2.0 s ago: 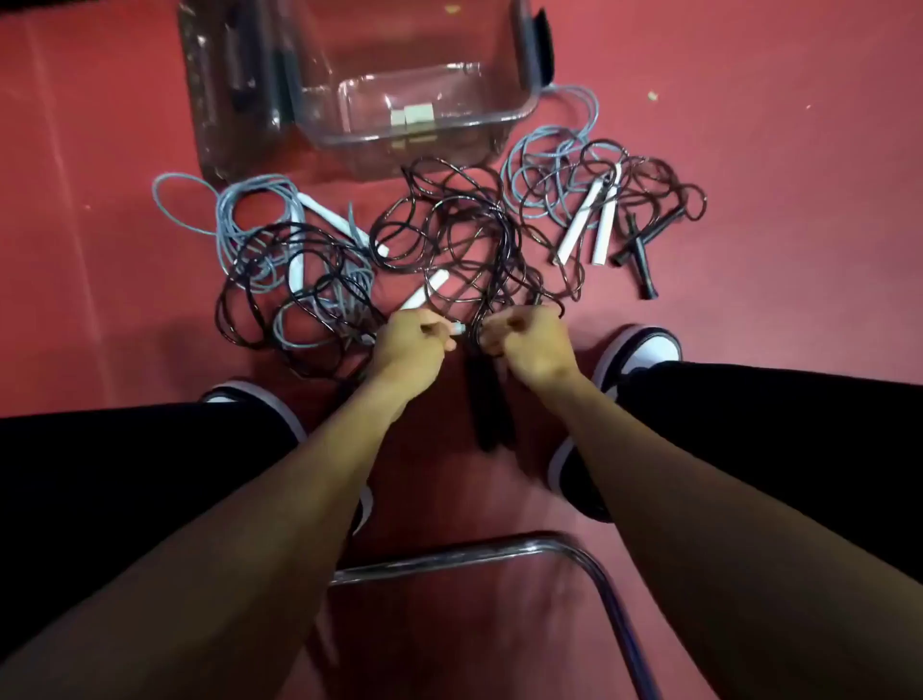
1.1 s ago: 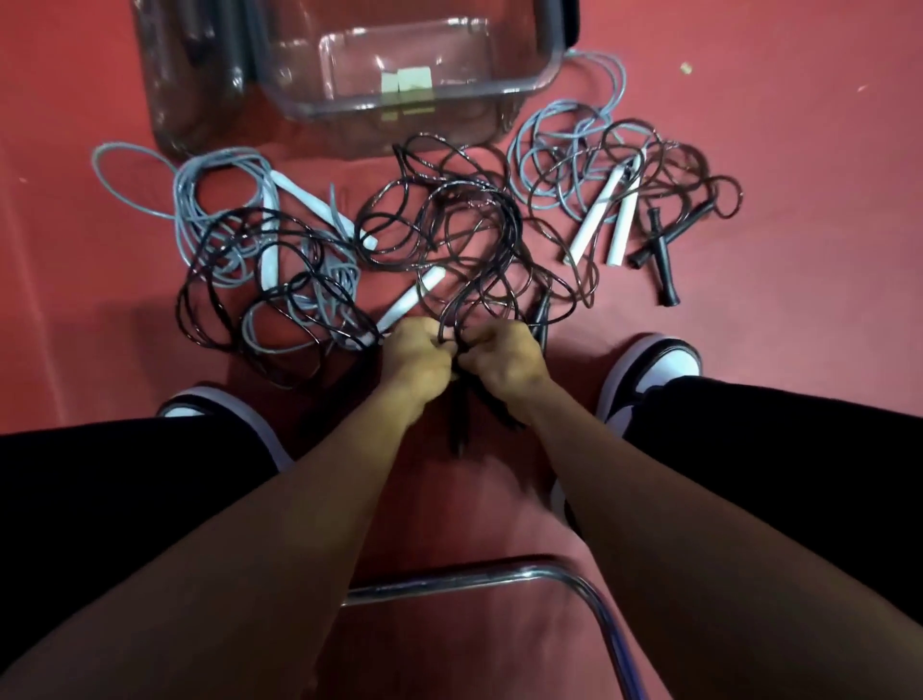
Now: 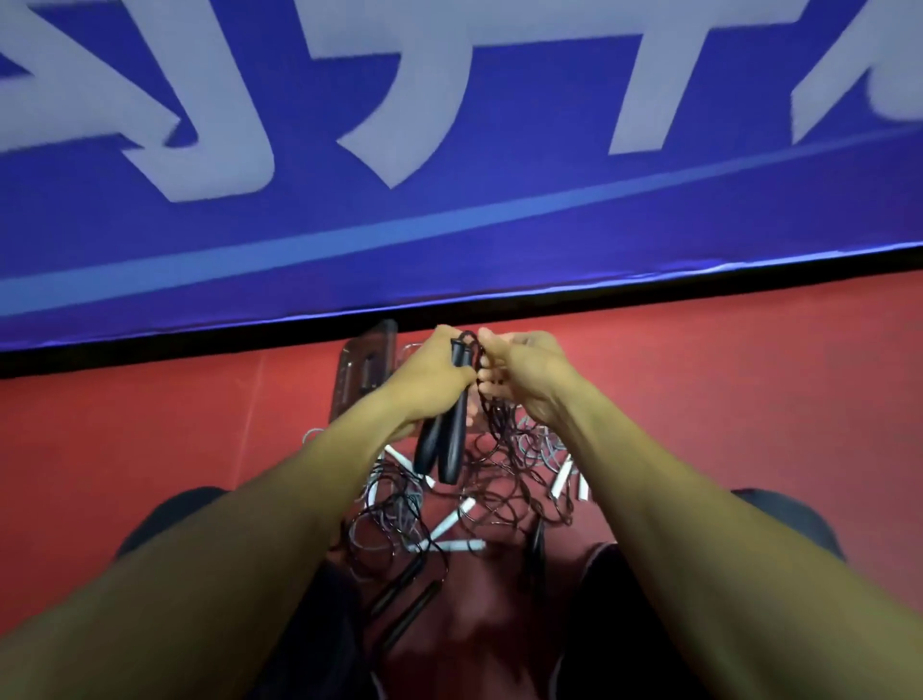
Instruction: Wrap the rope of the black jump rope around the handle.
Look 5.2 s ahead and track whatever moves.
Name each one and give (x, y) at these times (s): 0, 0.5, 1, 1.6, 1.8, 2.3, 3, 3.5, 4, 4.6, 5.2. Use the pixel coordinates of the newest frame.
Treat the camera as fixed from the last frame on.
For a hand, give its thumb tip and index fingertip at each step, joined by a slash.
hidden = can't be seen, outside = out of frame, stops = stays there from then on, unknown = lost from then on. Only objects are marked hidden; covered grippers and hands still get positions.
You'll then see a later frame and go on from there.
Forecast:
black jump rope with thick handles: (450, 411) (418, 403) (414, 364) (436, 344) (435, 336) (429, 347) (433, 346) (464, 342) (440, 323) (438, 341) (450, 336)
left hand: (472, 376)/(475, 355) (462, 390)/(464, 379) (468, 336)/(458, 344) (444, 347)/(434, 337) (453, 346)/(443, 351) (454, 362)/(447, 376) (474, 347)/(477, 346) unknown
right hand: (473, 338)/(480, 351) (470, 364)/(445, 352) (455, 304)/(460, 312) (438, 320)/(446, 373) (444, 312)/(453, 363) (441, 332)/(473, 375) (459, 297)/(456, 352) (448, 319)/(472, 361) (447, 311)/(483, 354) (457, 309)/(484, 356) (452, 312)/(471, 351)

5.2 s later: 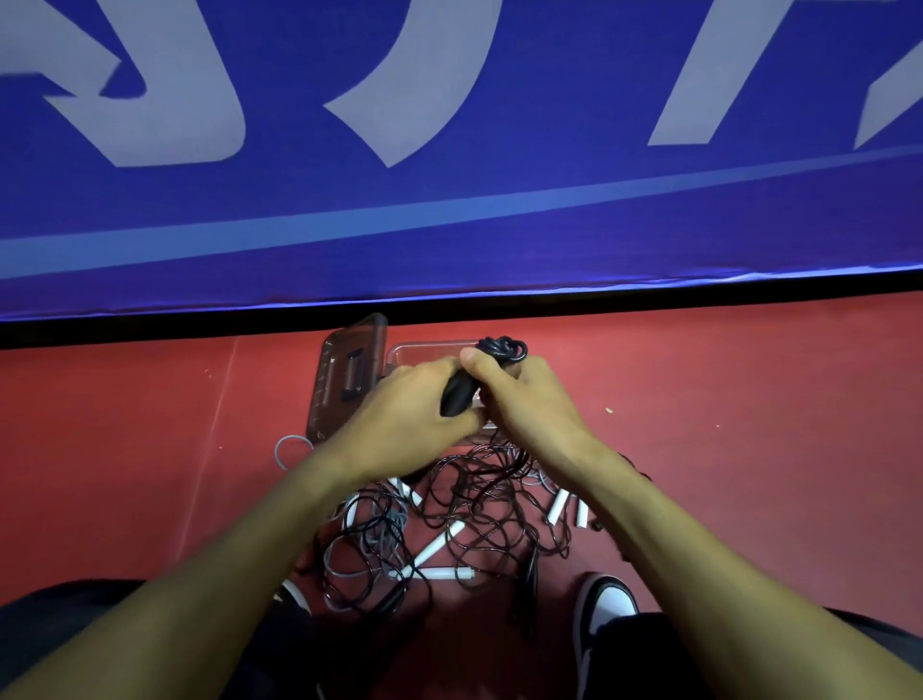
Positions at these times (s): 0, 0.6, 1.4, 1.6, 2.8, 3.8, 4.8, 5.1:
black jump rope with thick handles: (460, 390) (468, 379) (449, 379) (453, 375) (452, 380) (469, 363) (468, 366) (446, 349)
left hand: (482, 403)/(472, 401) (462, 393)/(465, 370) (468, 396)/(429, 385) (470, 393)/(449, 380) (475, 396)/(461, 392) (483, 384)/(464, 369) (478, 386)/(483, 351) (447, 391)/(422, 366)
right hand: (462, 349)/(483, 403) (454, 343)/(498, 398) (464, 352)/(489, 416) (458, 346)/(491, 403) (459, 339)/(486, 406) (489, 318)/(511, 394) (485, 322)/(489, 407) (461, 345)/(487, 418)

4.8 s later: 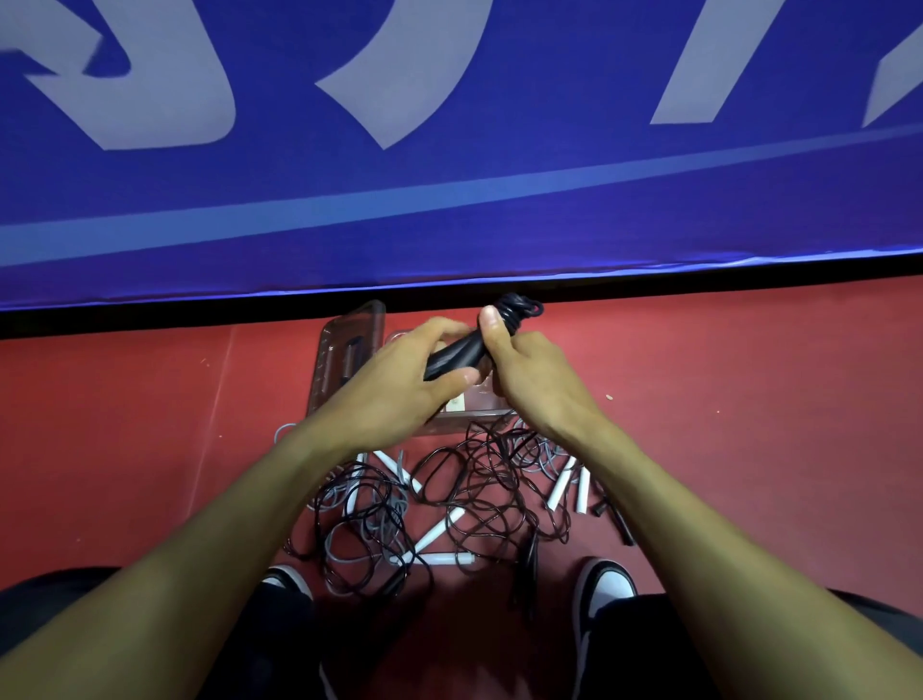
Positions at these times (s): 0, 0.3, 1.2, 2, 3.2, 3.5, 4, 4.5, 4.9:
black jump rope with thick handles: (466, 351) (444, 334) (460, 357) (469, 333) (467, 340) (474, 332) (472, 344) (447, 353) (464, 349)
left hand: (476, 371)/(481, 335) (445, 377)/(419, 351) (476, 386)/(460, 368) (478, 353)/(464, 343) (477, 376)/(468, 379) (459, 338)/(487, 361) (487, 363)/(481, 351) (464, 387)/(434, 356) (457, 387)/(464, 357)
right hand: (483, 305)/(488, 392) (458, 329)/(486, 403) (459, 329)/(487, 401) (476, 311)/(479, 390) (451, 321)/(471, 388) (473, 308)/(484, 392) (457, 321)/(492, 385) (447, 359)/(471, 418) (430, 356)/(465, 398)

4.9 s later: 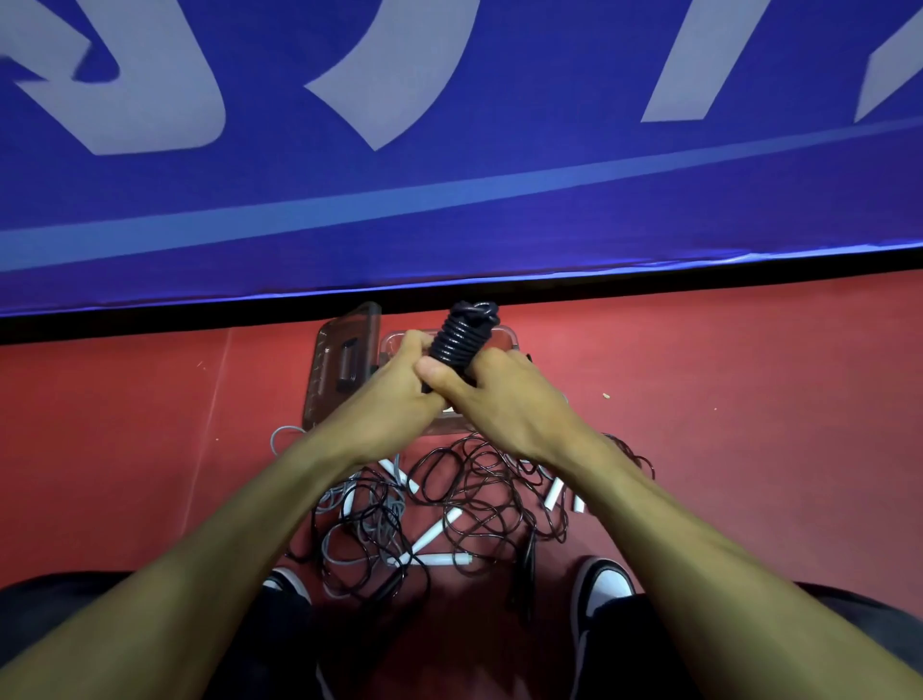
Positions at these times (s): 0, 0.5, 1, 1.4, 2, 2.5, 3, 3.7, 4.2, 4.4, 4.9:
black jump rope with thick handles: (453, 349) (453, 349) (436, 341) (461, 336) (451, 342) (442, 338) (463, 341) (441, 334) (436, 329) (438, 325) (469, 322)
left hand: (446, 387)/(454, 357) (455, 353)/(480, 343) (452, 365)/(426, 344) (472, 365)/(469, 366) (469, 372)/(471, 340) (463, 381)/(462, 355) (468, 389)/(475, 360) (461, 382)/(420, 347) (456, 371)/(441, 344) (450, 368)/(439, 357) (453, 343)/(471, 347)
right hand: (416, 356)/(454, 398) (448, 316)/(468, 384) (462, 350)/(460, 400) (448, 323)/(475, 388) (448, 315)/(471, 388) (440, 333)/(467, 396) (438, 335)/(467, 401) (433, 335)/(458, 390) (459, 356)/(475, 394) (450, 338)/(461, 392) (462, 315)/(466, 397)

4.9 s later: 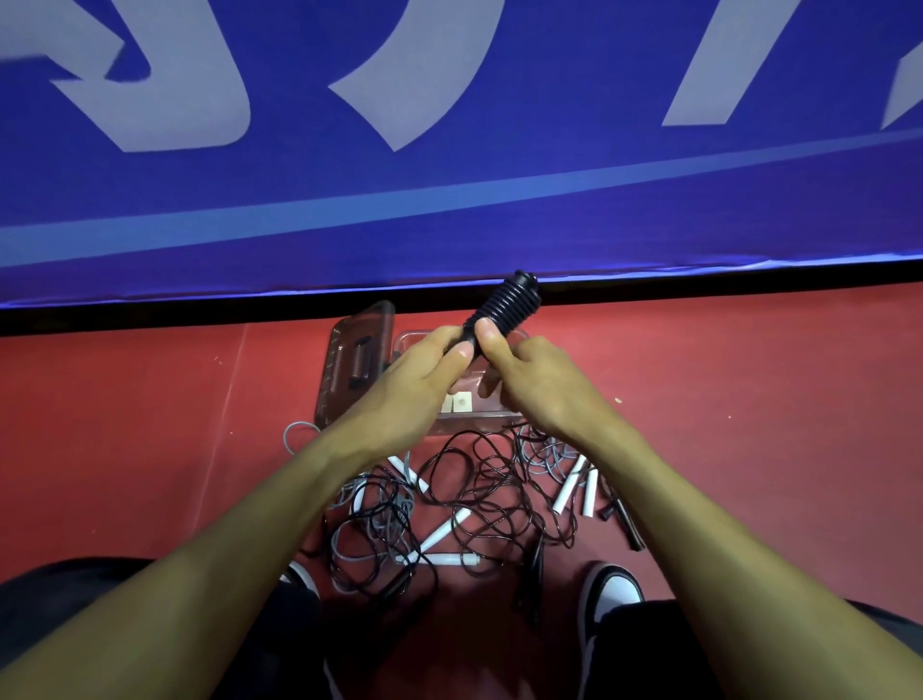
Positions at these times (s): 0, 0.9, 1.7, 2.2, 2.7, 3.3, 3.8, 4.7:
black jump rope with thick handles: (487, 323) (446, 322) (442, 337) (444, 327) (451, 342) (445, 333) (441, 333) (450, 350)
left hand: (471, 343)/(488, 348) (461, 362)/(456, 351) (481, 370)/(431, 338) (459, 327)/(461, 328) (490, 372)/(463, 335) (465, 324)/(460, 335) (481, 366)/(442, 326) (485, 374)/(470, 344)
right hand: (480, 316)/(482, 397) (471, 356)/(483, 392) (465, 364)/(471, 402) (468, 356)/(475, 401) (475, 371)/(476, 405) (449, 351)/(466, 405) (464, 371)/(474, 412) (478, 378)/(480, 411)

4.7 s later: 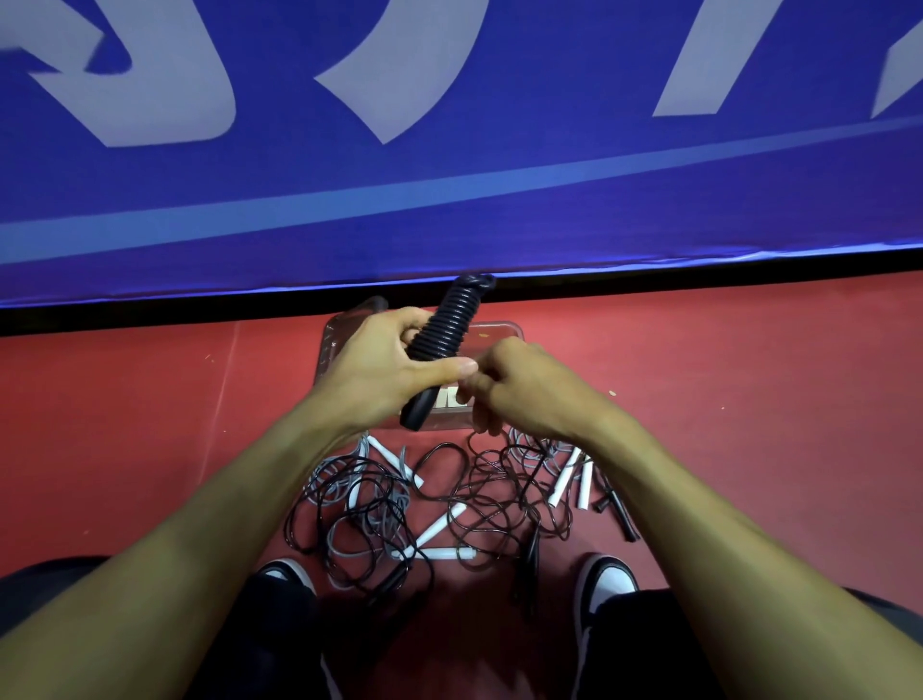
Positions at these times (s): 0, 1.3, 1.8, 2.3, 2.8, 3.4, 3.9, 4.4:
black jump rope with thick handles: (440, 343) (425, 319) (422, 310) (440, 331) (421, 319) (437, 335) (438, 339) (425, 330)
left hand: (476, 367)/(460, 337) (452, 362)/(446, 296) (447, 343)/(430, 309) (476, 365)/(445, 345) (464, 367)/(437, 315) (479, 358)/(440, 319) (444, 304)/(438, 355) (455, 325)/(418, 321)
right hand: (469, 372)/(471, 404) (461, 350)/(453, 392) (444, 380)/(462, 412) (460, 375)/(458, 400) (454, 363)/(464, 399) (457, 371)/(460, 409) (429, 363)/(476, 410) (438, 368)/(474, 420)

